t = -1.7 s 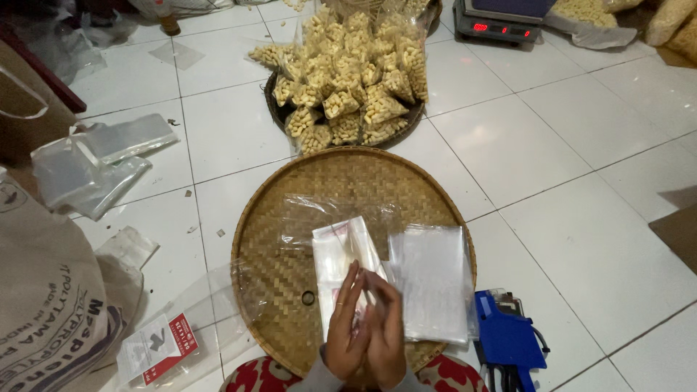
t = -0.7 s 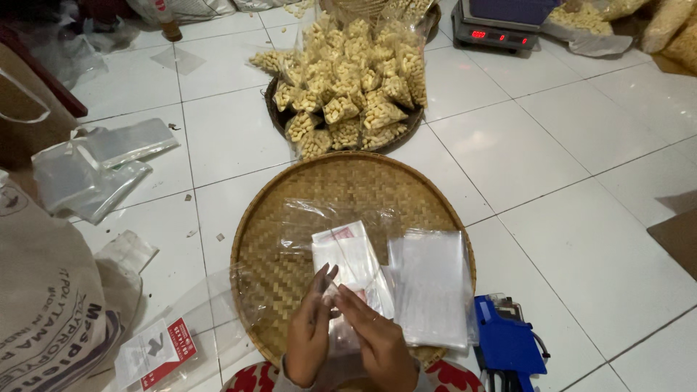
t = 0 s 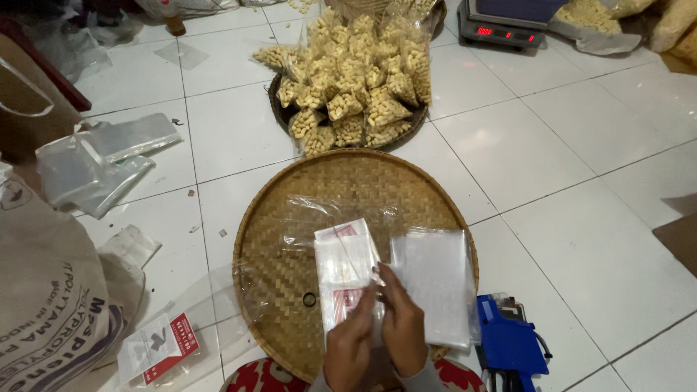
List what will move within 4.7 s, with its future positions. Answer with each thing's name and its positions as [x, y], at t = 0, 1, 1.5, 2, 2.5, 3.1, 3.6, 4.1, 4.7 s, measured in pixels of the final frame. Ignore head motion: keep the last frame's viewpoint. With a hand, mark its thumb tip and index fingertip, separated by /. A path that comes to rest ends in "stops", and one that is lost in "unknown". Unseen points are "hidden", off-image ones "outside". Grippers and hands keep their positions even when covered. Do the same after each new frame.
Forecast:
thin bunch of clear plastic bags: [376, 332] [340, 343] [341, 344] [340, 342] [340, 347] [342, 340] [371, 333] [329, 334] [366, 327]
left hand: [360, 324]/[370, 285] [323, 306]/[319, 291] [331, 306]/[327, 292] [332, 304]/[328, 289] [326, 304]/[325, 292] [327, 297]/[329, 282] [361, 318]/[365, 288] [316, 286]/[318, 268] [353, 300]/[355, 278]
right hand: [390, 300]/[385, 267] [345, 328]/[339, 304] [353, 325]/[344, 303] [355, 323]/[345, 301] [349, 330]/[339, 311] [358, 315]/[351, 288] [385, 304]/[375, 272] [346, 327]/[323, 300] [370, 293]/[369, 265]

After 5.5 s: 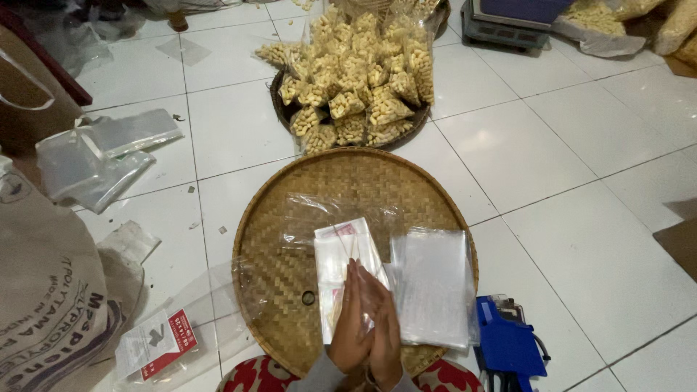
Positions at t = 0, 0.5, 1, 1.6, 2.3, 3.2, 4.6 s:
thin bunch of clear plastic bags: [367, 321] [364, 321] [354, 330] [364, 326] [339, 325] [388, 323] [333, 328]
left hand: [376, 307]/[350, 269] [354, 300]/[363, 278] [339, 283]/[337, 256] [350, 302]/[359, 267] [328, 281]/[323, 258] [370, 323]/[388, 293] [323, 279]/[328, 270]
right hand: [380, 302]/[368, 274] [390, 286]/[406, 246] [367, 291]/[361, 262] [377, 288]/[370, 259] [338, 309]/[334, 283] [399, 277]/[395, 259] [353, 318]/[339, 284]

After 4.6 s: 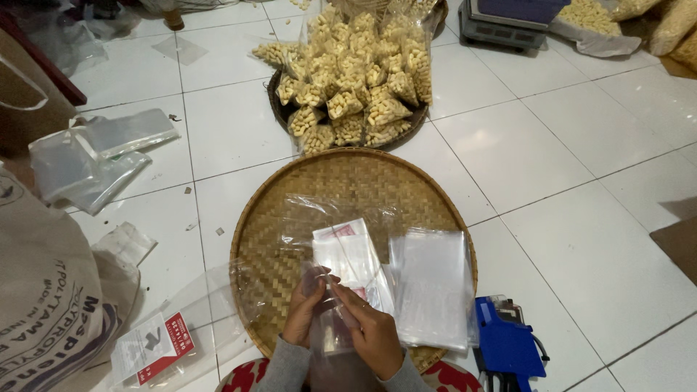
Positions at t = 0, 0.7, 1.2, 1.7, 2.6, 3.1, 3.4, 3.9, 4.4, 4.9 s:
thin bunch of clear plastic bags: [332, 329] [367, 326] [367, 326] [329, 335] [342, 330] [367, 329] [385, 327] [336, 335] [358, 328] [360, 329]
left hand: [322, 280]/[328, 270] [350, 312]/[369, 281] [348, 317]/[364, 282] [325, 286]/[323, 265] [331, 285]/[330, 267] [359, 309]/[368, 291] [372, 317]/[382, 291] [337, 296]/[330, 266] [350, 308]/[354, 275] [340, 282]/[352, 265]
right hand: [353, 318]/[338, 284] [381, 306]/[381, 267] [384, 307]/[375, 268] [348, 332]/[330, 305] [354, 310]/[348, 282] [372, 309]/[382, 274] [397, 287]/[399, 261] [347, 326]/[335, 296] [362, 312]/[368, 277] [390, 281]/[381, 269]

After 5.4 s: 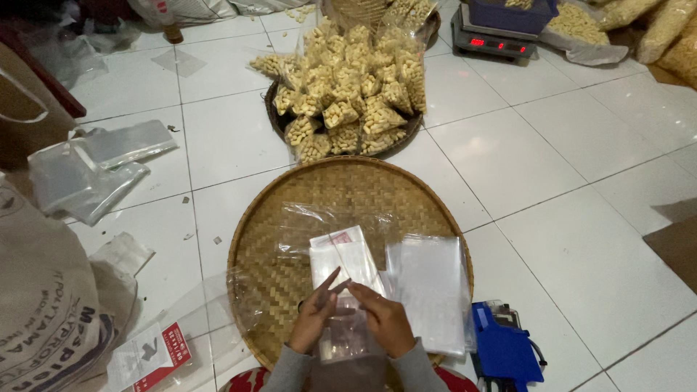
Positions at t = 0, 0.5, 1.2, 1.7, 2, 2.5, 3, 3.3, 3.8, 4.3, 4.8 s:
thin bunch of clear plastic bags: [348, 338] [355, 331] [350, 301] [344, 289] [343, 291] [346, 293] [421, 286] [427, 290] hidden hidden hidden
left hand: [334, 293]/[335, 269] [329, 290]/[335, 283] [312, 282]/[329, 273] [312, 281]/[324, 275] [303, 282]/[325, 271] [311, 286]/[334, 270] [332, 290]/[315, 273] [335, 304]/[320, 282] [334, 300]/[310, 281] [398, 359]/[393, 314] [417, 339]/[436, 307]
right hand: [366, 304]/[350, 284] [368, 294]/[371, 274] [378, 284]/[371, 283] [371, 287]/[366, 284] [369, 289]/[364, 287] [374, 288]/[366, 284] [438, 275]/[436, 264] [453, 289]/[464, 276] [445, 282]/[462, 260] [452, 294]/[476, 282] [471, 289]/[472, 294]

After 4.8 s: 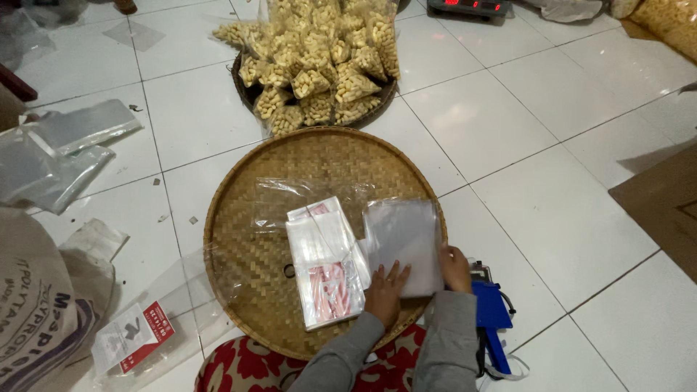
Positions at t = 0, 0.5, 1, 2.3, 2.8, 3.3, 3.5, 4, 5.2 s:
thick stack of clear plastic bags: [404, 248] [410, 266] [355, 238] [322, 272] stops
blue price label gun: [490, 305] [490, 305] [490, 305] [490, 305] [490, 305] [472, 307] [477, 306] [607, 339] [377, 267]
left hand: [391, 294]/[407, 264] [385, 304]/[409, 279] [327, 265]/[306, 236] [314, 271]/[293, 260] [314, 269]/[293, 257] [317, 268]/[287, 250] [324, 277]/[288, 252] [314, 273]/[292, 249] [310, 273]/[292, 252]
right hand: [441, 245]/[443, 250] [428, 249]/[421, 252] [379, 263]/[381, 245] [331, 270]/[345, 252] [458, 274]/[476, 264] [458, 335]/[473, 337] [472, 326]/[479, 338] [526, 331]/[527, 322] [411, 283]/[415, 273]

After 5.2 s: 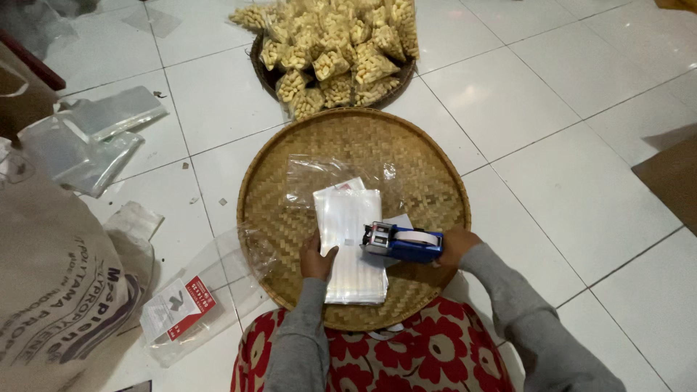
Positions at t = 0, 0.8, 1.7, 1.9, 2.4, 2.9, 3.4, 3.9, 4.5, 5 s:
thick stack of clear plastic bags: [354, 247] [363, 245] [375, 245] stops
blue price label gun: [405, 243] [424, 225] [428, 223] [426, 223] [424, 224] [419, 226] [418, 224] [418, 223] [413, 231] [409, 241]
single clear plastic bag: [352, 246] [352, 246] [372, 242] [372, 240] [368, 243] [369, 243] [373, 244] [322, 232] [304, 235] [304, 235]
left hand: [337, 250]/[318, 229] [350, 254]/[328, 238] [348, 249]/[342, 252] [346, 246]/[340, 240] [341, 247]/[339, 240] [341, 244]/[343, 244] [349, 249]/[352, 250] [294, 238]/[291, 239] [359, 251]/[339, 243] [357, 255]/[342, 253]
right hand: [439, 258]/[441, 248] [414, 255]/[433, 243] [415, 252]/[439, 242] [413, 252]/[435, 243] [411, 253]/[430, 244] [408, 254]/[424, 244] [408, 255]/[423, 245] [408, 254]/[421, 244] [439, 258]/[439, 238] [440, 258]/[445, 245]

